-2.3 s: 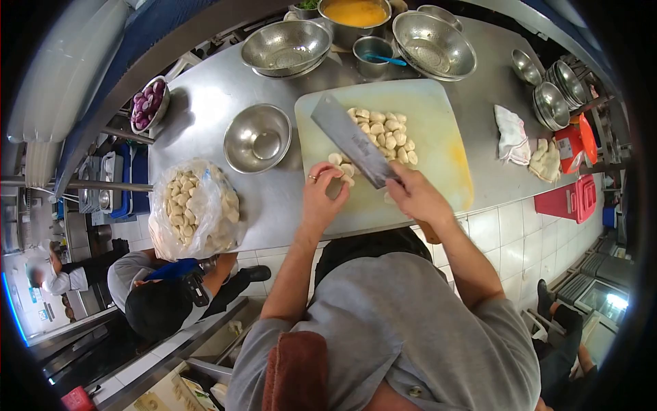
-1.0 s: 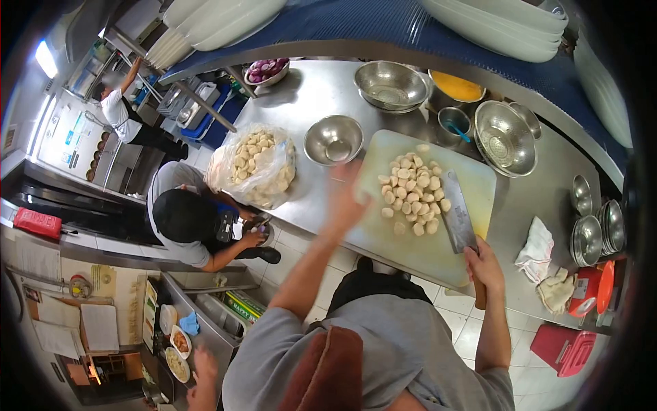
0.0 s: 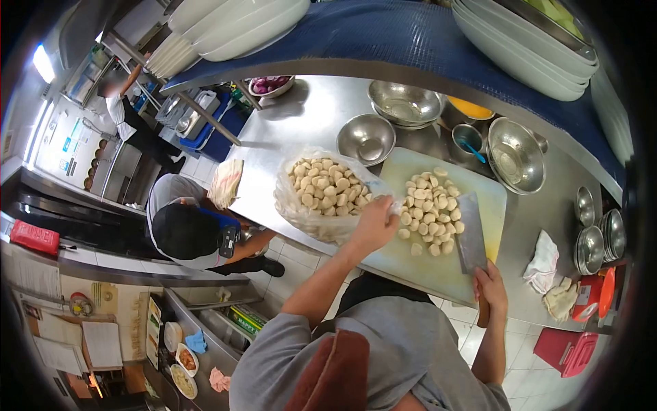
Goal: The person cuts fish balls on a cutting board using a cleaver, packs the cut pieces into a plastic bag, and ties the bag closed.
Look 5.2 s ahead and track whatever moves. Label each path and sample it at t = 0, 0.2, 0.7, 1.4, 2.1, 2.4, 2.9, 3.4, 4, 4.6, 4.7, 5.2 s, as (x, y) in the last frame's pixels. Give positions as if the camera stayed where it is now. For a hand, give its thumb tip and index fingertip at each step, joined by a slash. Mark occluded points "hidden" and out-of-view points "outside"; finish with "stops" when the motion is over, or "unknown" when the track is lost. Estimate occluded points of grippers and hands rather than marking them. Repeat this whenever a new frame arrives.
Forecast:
cleaver with wooden handle: (473, 250) (472, 250) (472, 249) (473, 266) (475, 272) (471, 269) (358, 219) (452, 219) (486, 239) (460, 259) (461, 264) (457, 254)
pile of cut fish balls: (431, 210) (431, 210) (431, 210) (437, 208) (447, 207) (447, 209) (411, 197) (411, 197) (449, 198) (445, 201) (445, 204) (439, 199)
left hand: (389, 210)/(388, 207) (368, 211)/(366, 200) (286, 174)/(284, 161) (457, 257)/(445, 216) (468, 235)/(467, 221) (469, 227)/(469, 212) (329, 176)/(318, 162) (330, 171)/(320, 158) (437, 233)/(425, 189) (453, 225)/(444, 205) (454, 227)/(447, 209) (448, 208)/(441, 190)
right hand: (478, 269)/(474, 262) (478, 270)/(474, 268) (475, 270)/(473, 269) (476, 286)/(474, 283) (475, 285)/(475, 287) (473, 286)/(473, 285) (363, 231)/(366, 231) (466, 244)/(466, 240) (488, 261)/(485, 255) (464, 276)/(460, 264) stops

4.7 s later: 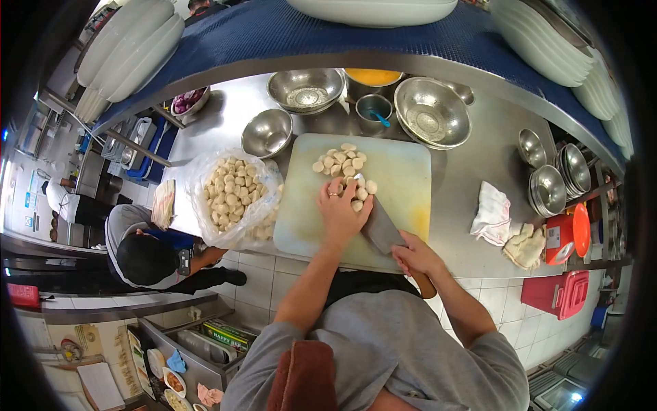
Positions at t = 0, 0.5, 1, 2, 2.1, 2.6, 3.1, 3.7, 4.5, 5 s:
cleaver with wooden handle: (386, 234) (369, 225) (257, 209) (407, 188) (408, 188) (412, 206) (377, 213) (379, 218) (302, 190) (368, 178)
pile of cut fish balls: (346, 177) (329, 174) (311, 164) (353, 162) (357, 169) (354, 186) (361, 187) (361, 183) hidden hidden
left hand: (368, 198)/(355, 181) (343, 181)/(328, 165) (229, 183)/(217, 177) (358, 163)/(357, 146) (361, 177)/(364, 162) (343, 175)/(334, 157) (373, 197)/(364, 171) (376, 188)/(364, 171) (241, 193)/(227, 177) (225, 186)/(212, 165)
right hand: (392, 250)/(389, 242) (376, 247)/(373, 238) (260, 222)/(266, 221) (417, 222)/(419, 210) (418, 223)/(419, 211) (421, 229)/(418, 223) (378, 234)/(377, 231) (373, 240)/(375, 235) (310, 216)/(314, 206) (373, 208)/(373, 191)

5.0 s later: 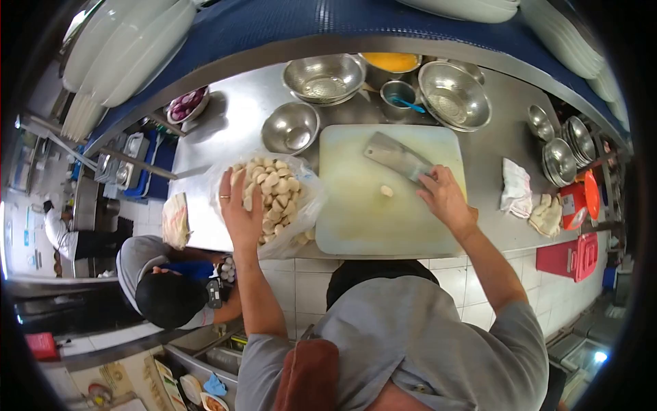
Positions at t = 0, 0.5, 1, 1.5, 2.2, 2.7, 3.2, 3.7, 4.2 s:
plastic bag of fish balls: (271, 201) (268, 203) (244, 200) (260, 206) (260, 219) (265, 210) (230, 204) (232, 204) (251, 199)
left hand: (260, 192)/(241, 169) (206, 177)/(204, 177) (157, 159)/(153, 169) (154, 179)/(148, 188) (184, 209)/(182, 206) (190, 215)/(185, 210) (182, 194)/(177, 192) (261, 240)/(227, 188) (255, 205)/(237, 180)
right hand: (420, 196)/(419, 179) (313, 181)/(316, 170) (294, 179)/(283, 178) (333, 211)/(331, 207) (313, 222)/(293, 198) (314, 170)/(310, 173) (234, 165)/(207, 159) (189, 177)/(168, 171) (168, 250)/(158, 246)

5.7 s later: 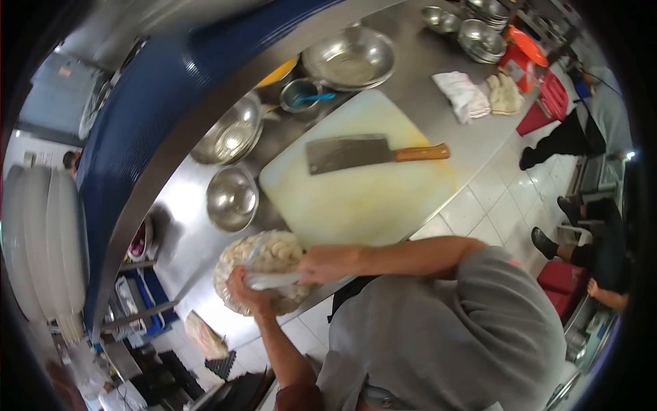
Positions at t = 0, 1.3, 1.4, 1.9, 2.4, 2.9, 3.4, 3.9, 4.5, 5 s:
plastic bag of fish balls: (264, 271) (257, 244) (301, 226) (335, 220) (336, 222) (332, 207) (348, 262) (394, 215) (349, 206) (347, 206)
left hand: (254, 274)/(243, 267) (244, 262)/(240, 252) (290, 239)/(274, 228) (332, 225)/(319, 207) (327, 220)/(319, 199) (302, 218)/(310, 201) (360, 245)/(351, 261) (483, 203)/(467, 233) (327, 195)/(336, 208) (343, 231)/(357, 215)
right hand: (304, 286)/(310, 278) (211, 376)/(234, 365) (240, 306)/(272, 306) (398, 198)/(391, 196) (390, 253)/(392, 240) (426, 254)/(440, 235) (443, 136)/(432, 131) (363, 248)/(342, 219) (391, 202)/(397, 190) (356, 183)/(353, 180)

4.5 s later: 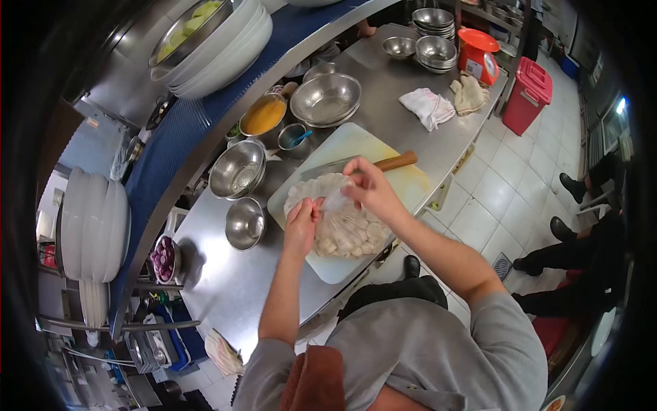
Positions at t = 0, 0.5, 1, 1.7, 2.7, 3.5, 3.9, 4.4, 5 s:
plastic bag of fish balls: (339, 218) (339, 220) (337, 217) (355, 208) (340, 188) (432, 105) stops
left hand: (306, 200)/(315, 209) (324, 229)/(334, 215) (327, 231)/(337, 218) (328, 216)/(331, 208) (384, 195)/(372, 202) (407, 270)/(408, 260) (449, 330)/(459, 319) outside unknown
right hand: (344, 190)/(347, 180) (322, 184)/(319, 182) (330, 211)/(330, 207) (331, 209)/(329, 209) (352, 156)/(356, 147) (457, 193)/(462, 173) (490, 367)/(497, 361) outside outside

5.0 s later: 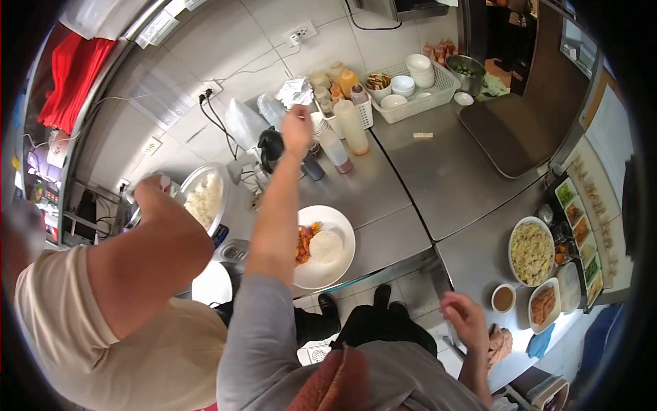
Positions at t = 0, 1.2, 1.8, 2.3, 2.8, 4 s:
empty clear plastic bag: (244, 123) (238, 121) (251, 97) (523, 392) hidden hidden
left hand: (303, 113)/(303, 110) (214, 93)/(213, 96) (237, 81)/(243, 79) unknown
right hand: (446, 311)/(446, 297) (438, 389)/(435, 391) (431, 372)/(435, 366) unknown

